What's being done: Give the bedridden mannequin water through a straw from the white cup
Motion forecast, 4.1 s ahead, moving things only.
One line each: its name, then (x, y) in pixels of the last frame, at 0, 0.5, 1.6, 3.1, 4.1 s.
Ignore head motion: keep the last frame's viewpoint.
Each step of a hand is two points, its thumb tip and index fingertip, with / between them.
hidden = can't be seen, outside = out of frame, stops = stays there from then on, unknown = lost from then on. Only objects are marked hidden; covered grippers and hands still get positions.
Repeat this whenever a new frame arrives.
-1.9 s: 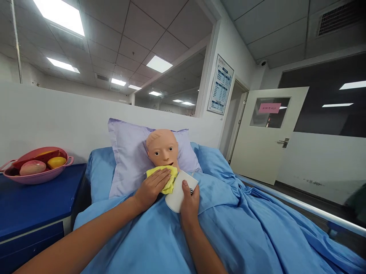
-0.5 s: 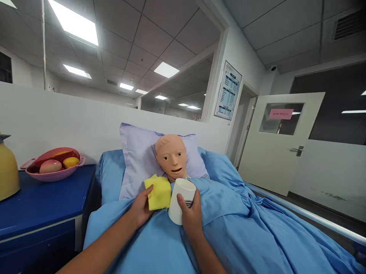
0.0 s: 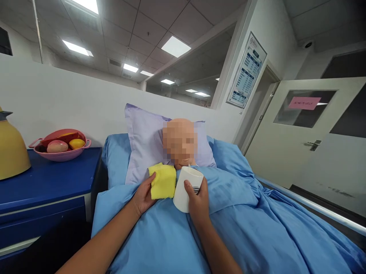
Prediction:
yellow cloth: (163, 181) (161, 183) (161, 184) (161, 184) (188, 145)
white cup with straw: (188, 190) (187, 189) (188, 188) (189, 187) (202, 186)
left hand: (157, 173)/(166, 173) (155, 173)/(165, 175) (157, 175)/(164, 175) (157, 176)/(163, 175) (186, 155)/(187, 142)
right hand: (187, 179)/(191, 173) (187, 177)/(190, 172) (189, 175)/(190, 174) (192, 173)/(190, 172) (208, 176)/(211, 175)

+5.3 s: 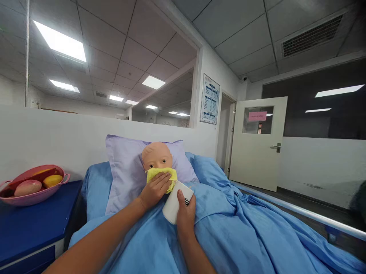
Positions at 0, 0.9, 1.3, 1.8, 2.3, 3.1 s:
yellow cloth: (163, 176) (163, 180) (148, 193) (43, 213) outside (27, 234)
white cup with straw: (177, 202) (178, 203) (184, 206) (166, 205) (69, 212) (69, 209)
left hand: (169, 186)/(175, 182) (167, 190)/(173, 185) (133, 193)/(144, 186) (27, 196)/(36, 199) outside outside/(2, 212)
right hand: (180, 190)/(183, 189) (180, 191)/(182, 189) (176, 194)/(181, 194) (143, 189)/(153, 187) (26, 205)/(49, 195) (28, 207)/(53, 192)

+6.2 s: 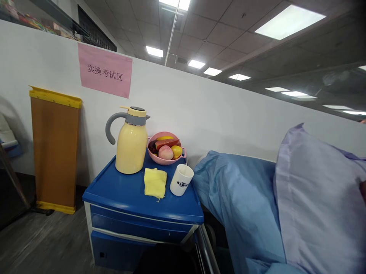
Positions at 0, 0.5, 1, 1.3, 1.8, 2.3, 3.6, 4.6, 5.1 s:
white cup with straw: (181, 180) (181, 180) (181, 180) (181, 180) (175, 185) (157, 192) outside outside outside
yellow thermos jug with gray handle: (132, 142) (132, 142) (132, 142) (132, 142) (127, 148) (113, 149) (45, 186) (64, 181) (57, 184)

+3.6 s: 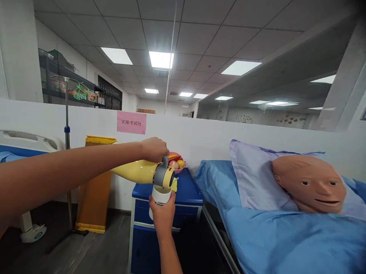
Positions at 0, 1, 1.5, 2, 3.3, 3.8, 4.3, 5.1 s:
white cup with straw: (160, 202) (164, 204) (165, 205) (162, 207) (160, 206) (173, 205) (184, 213) (181, 214)
yellow thermos jug with gray handle: (143, 171) (151, 167) (149, 168) (145, 170) (145, 166) (153, 166) (154, 164) (155, 162)
left hand: (162, 158)/(161, 158) (172, 161)/(172, 162) (174, 163)/(173, 164) (173, 167)/(171, 166) (171, 167)/(171, 166) (163, 141)/(158, 145) unknown
right hand: (153, 196)/(166, 188) (156, 196)/(169, 191) (157, 198)/(169, 192) (154, 199)/(166, 193) (154, 198)/(165, 192) (167, 197)/(178, 195) (179, 202)/(187, 203) (177, 202)/(185, 202)

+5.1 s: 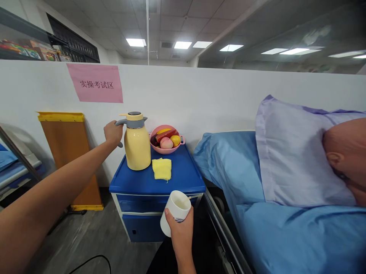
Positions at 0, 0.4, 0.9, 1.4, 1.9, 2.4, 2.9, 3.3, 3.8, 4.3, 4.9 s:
yellow cloth: (162, 169) (162, 169) (185, 175) (278, 189) (331, 191) (333, 201) (336, 210) (341, 213) (333, 217) (333, 228) (333, 235)
white cup with straw: (175, 213) (183, 219) (236, 244) (359, 267) outside outside outside outside outside outside outside
left hand: (120, 124)/(119, 129) (157, 168)/(155, 154) (183, 170)/(183, 173) (266, 181)/(263, 178) (315, 182)/(306, 177) (317, 195)/(306, 189) (323, 204)/(314, 193) (330, 208)/(319, 197) (325, 213)/(306, 199) (323, 225)/(311, 212) (322, 231)/(313, 219)
right hand: (168, 207)/(180, 199) (176, 214)/(188, 202) (224, 243)/(239, 213) unknown

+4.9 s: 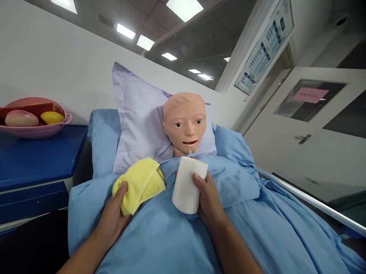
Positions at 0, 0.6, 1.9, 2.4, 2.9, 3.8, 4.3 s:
yellow cloth: (140, 184) (138, 187) (138, 188) (138, 187) (137, 187) (195, 145) (199, 143)
white cup with straw: (189, 186) (189, 186) (189, 185) (188, 185) (187, 186) (203, 184) (202, 184)
left hand: (129, 183)/(136, 176) (127, 185)/(135, 178) (127, 186)/(135, 179) (127, 186)/(135, 180) (130, 186)/(134, 179) (194, 161)/(205, 157) (200, 159)/(211, 153)
right hand: (192, 172)/(191, 158) (191, 173)/(190, 159) (191, 173)/(191, 158) (191, 172)/(190, 158) (188, 175)/(193, 160) (212, 171)/(214, 165) (212, 171)/(211, 166)

